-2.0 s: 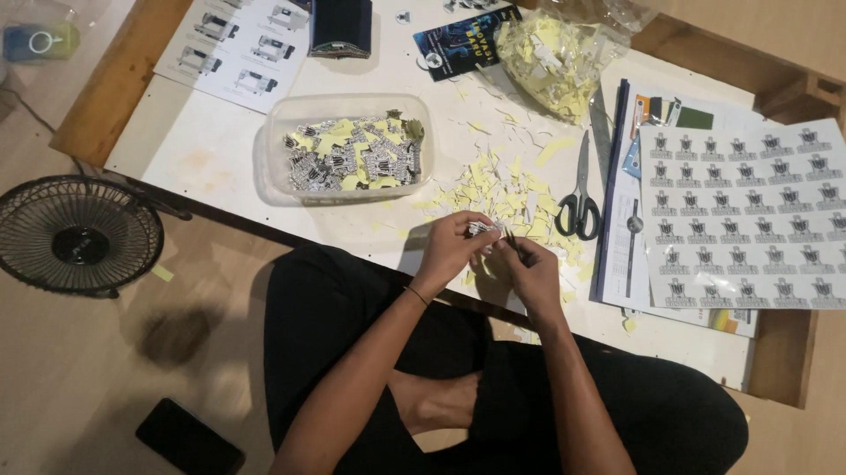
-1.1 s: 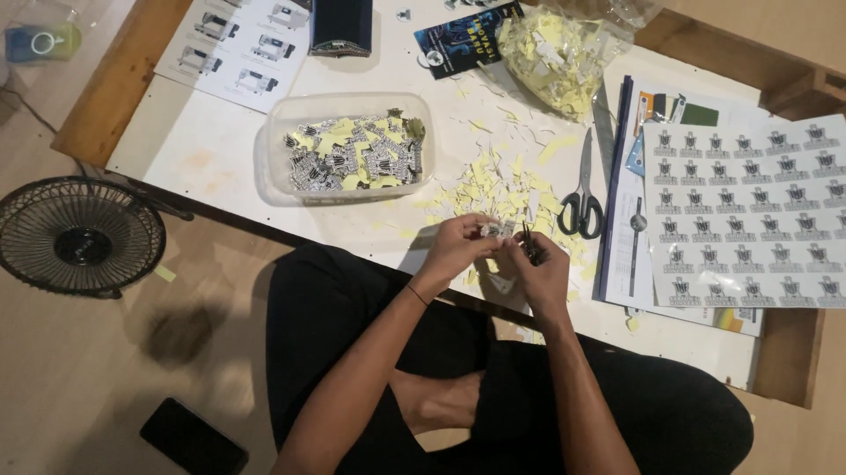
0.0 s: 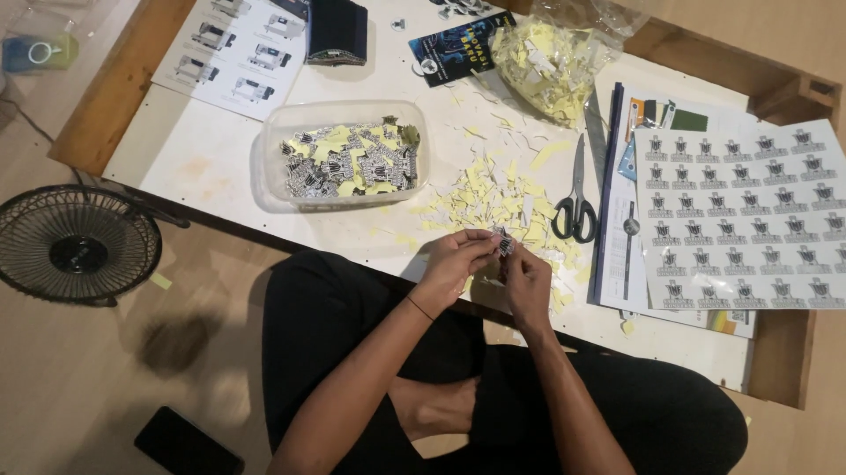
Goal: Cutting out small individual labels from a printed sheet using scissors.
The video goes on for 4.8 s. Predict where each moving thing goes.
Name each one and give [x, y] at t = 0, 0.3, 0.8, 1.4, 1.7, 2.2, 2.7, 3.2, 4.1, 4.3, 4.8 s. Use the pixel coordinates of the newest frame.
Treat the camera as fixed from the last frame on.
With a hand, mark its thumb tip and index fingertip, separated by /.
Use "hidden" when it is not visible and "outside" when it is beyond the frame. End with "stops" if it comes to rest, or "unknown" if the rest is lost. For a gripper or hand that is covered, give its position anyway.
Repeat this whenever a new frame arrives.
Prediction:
small black thread snips: [505, 263] [507, 261] [517, 246] [513, 249] [513, 241] [520, 246] [502, 241] [499, 243] [497, 237] [494, 244] [492, 246]
small cut-out printed label: [504, 243] [505, 243] [499, 238] [489, 233] [489, 235] [489, 233] [489, 224] stops
left hand: [499, 238]/[492, 235] [500, 238]/[493, 237] [500, 239]/[493, 236] [497, 238]/[493, 230] [498, 237]/[494, 232] [495, 235]/[489, 231] [490, 229]/[486, 223] [490, 231]/[487, 225] [483, 231]/[482, 220] stops
right hand: [515, 240]/[500, 273] [512, 241]/[498, 269] [505, 246]/[506, 245] [503, 249]/[496, 249] [507, 241]/[499, 247] [497, 244]/[498, 247] [515, 237]/[502, 272] [509, 238]/[504, 278] [510, 237]/[495, 265] [501, 236]/[491, 276] [496, 237]/[501, 285]

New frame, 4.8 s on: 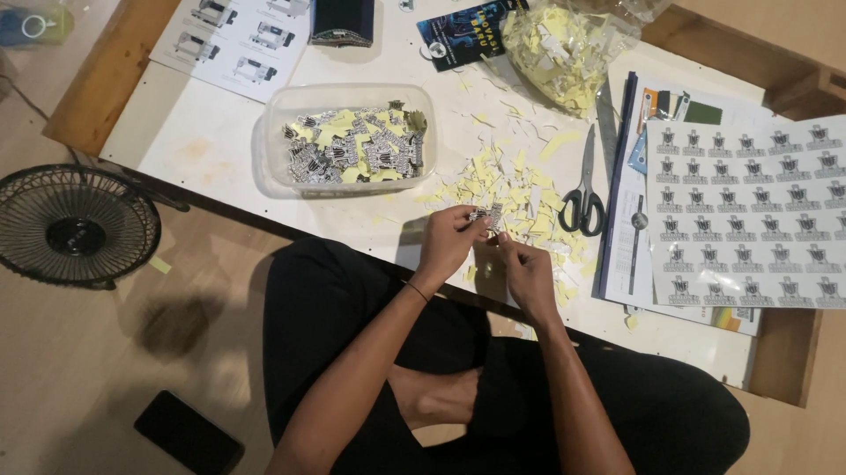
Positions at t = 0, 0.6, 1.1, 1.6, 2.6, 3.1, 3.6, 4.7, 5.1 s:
small black thread snips: [494, 239] [494, 238] [495, 237] [494, 237] [512, 234] [498, 236] stops
left hand: [484, 219]/[481, 215] [485, 222]/[483, 218] [486, 221]/[481, 217] [486, 223]/[483, 218] [488, 231]/[484, 239] [493, 220]/[488, 221] stops
right hand: [499, 230]/[503, 279] [500, 232]/[508, 280] [502, 233]/[509, 277] [499, 230]/[504, 278] [527, 227]/[507, 232] [508, 232]/[495, 263] [507, 230]/[502, 273] stops

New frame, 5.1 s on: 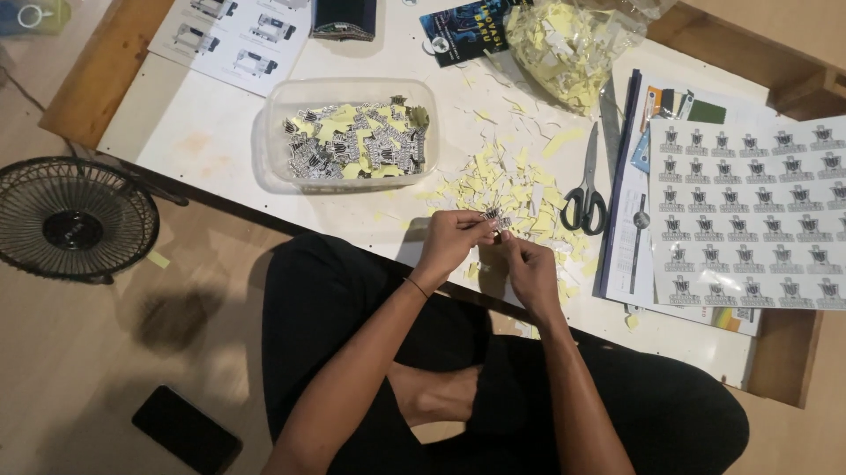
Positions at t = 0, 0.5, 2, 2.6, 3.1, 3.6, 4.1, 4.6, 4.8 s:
small black thread snips: [500, 237] [499, 238] [503, 236] [503, 235] [501, 238] [505, 236] [506, 236] [524, 241] [518, 241]
right hand: [502, 230]/[499, 272] [500, 231]/[500, 273] [508, 230]/[504, 274] [506, 229]/[504, 274] [499, 229]/[500, 272] [509, 229]/[503, 275] [511, 232]/[501, 271] [509, 237]/[506, 236] [503, 241]/[499, 239]

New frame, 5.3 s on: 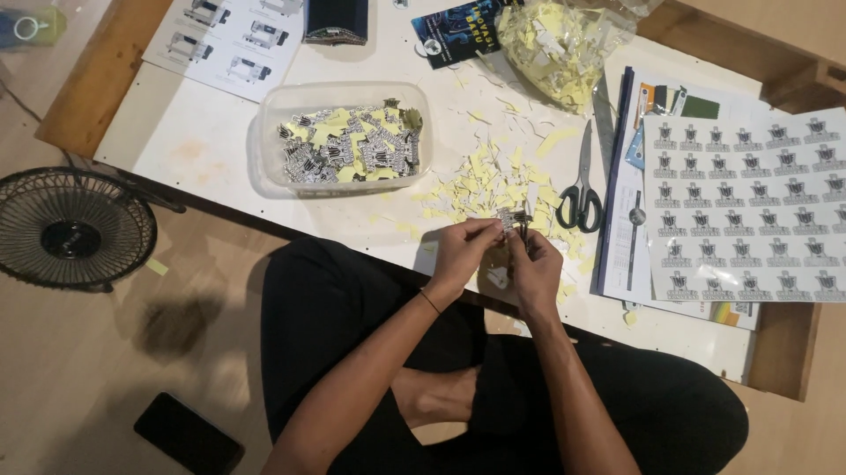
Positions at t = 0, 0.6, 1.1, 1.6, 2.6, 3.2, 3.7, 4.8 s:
small black thread snips: [524, 232] [497, 231] [496, 235] [496, 236] [493, 238] [492, 238] [490, 241] [543, 241]
small cut-out printed label: [513, 219] [497, 209] [499, 211] [499, 211] [502, 218] [500, 219] [500, 219] [512, 223]
left hand: [501, 225]/[498, 222] [491, 220]/[488, 217] [492, 222]/[488, 218] [490, 222]/[487, 219] [486, 226]/[488, 220] [484, 229]/[487, 223] [486, 228]/[487, 222] [474, 214]/[482, 204]
right hand: [510, 236]/[505, 240] [507, 229]/[496, 260] [502, 229]/[502, 275] [501, 230]/[501, 277] [496, 228]/[495, 274] [496, 231]/[509, 279] [491, 237]/[498, 280] [526, 230]/[527, 225]

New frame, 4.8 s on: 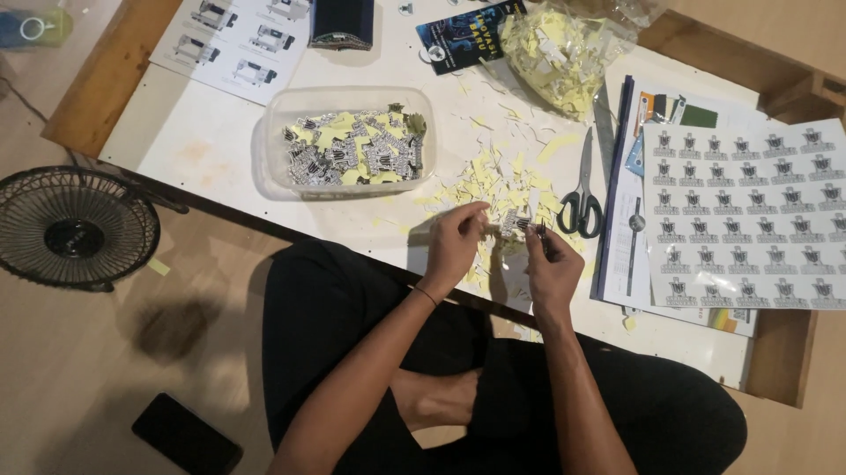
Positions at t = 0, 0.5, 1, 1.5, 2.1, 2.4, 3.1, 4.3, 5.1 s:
small black thread snips: [546, 244] [543, 235] [436, 141] hidden hidden hidden hidden [628, 309] [546, 271]
small cut-out printed label: [516, 226] [512, 219] [406, 156] hidden hidden hidden hidden hidden hidden
white sheet of printed labels: [747, 215] [747, 215] [747, 215] [747, 215] [747, 215] [769, 212] [752, 242] [494, 152] [403, 145]
left hand: [478, 217]/[486, 206] [485, 220]/[493, 213] [491, 230]/[492, 220] [492, 221]/[496, 207] [690, 271]/[700, 260] [757, 307]/[716, 249] [681, 281]/[679, 234] [568, 307]/[537, 273] [542, 256]/[518, 234]
right hand: [529, 233]/[530, 228] [527, 226]/[529, 222] [418, 152]/[430, 122] [467, 381]/[459, 375] outside/[457, 468] [462, 471]/[456, 445] [482, 381]/[484, 366] [600, 297]/[599, 289] [552, 278]/[536, 264]

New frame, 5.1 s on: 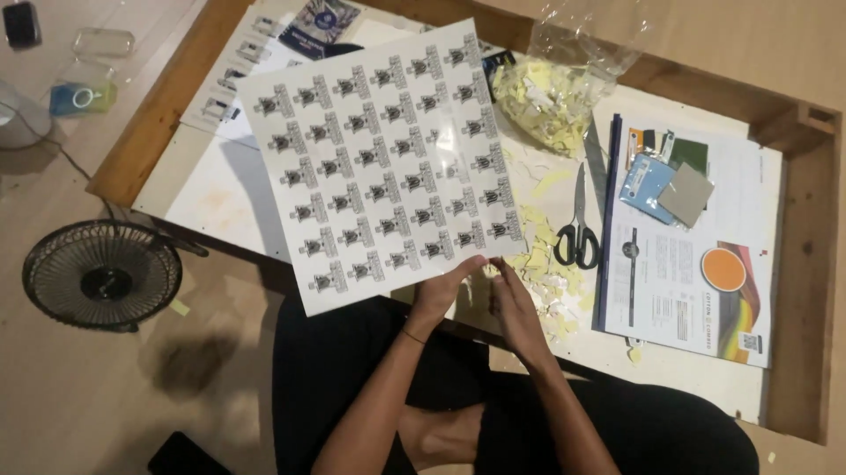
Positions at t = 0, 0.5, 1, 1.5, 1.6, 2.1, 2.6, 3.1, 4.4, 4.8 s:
small black thread snips: [497, 269] [496, 267] [492, 264] [569, 274] [571, 282] [519, 281] [497, 265] [501, 274] [505, 266] [504, 266]
white sheet of printed labels: [382, 168] [389, 164] [388, 158] [502, 148] [544, 156] [558, 161] [569, 162] [570, 166] [567, 176] [566, 182]
left hand: [482, 251]/[470, 236] [490, 267]/[466, 234] [489, 267]/[462, 228] [460, 274]/[454, 249] [464, 264]/[463, 257] [469, 256]/[462, 232] [473, 254]/[469, 232] [473, 256]/[470, 234] [482, 264]/[479, 249] [484, 273]/[484, 260]
right hand: [500, 275]/[491, 265] [502, 275]/[482, 266] [502, 277]/[483, 270] [544, 265]/[550, 267] [551, 262]/[553, 283] [528, 282]/[494, 284] [507, 279]/[481, 293] [507, 286]/[484, 279] [508, 274]/[489, 299] [508, 271]/[494, 305]

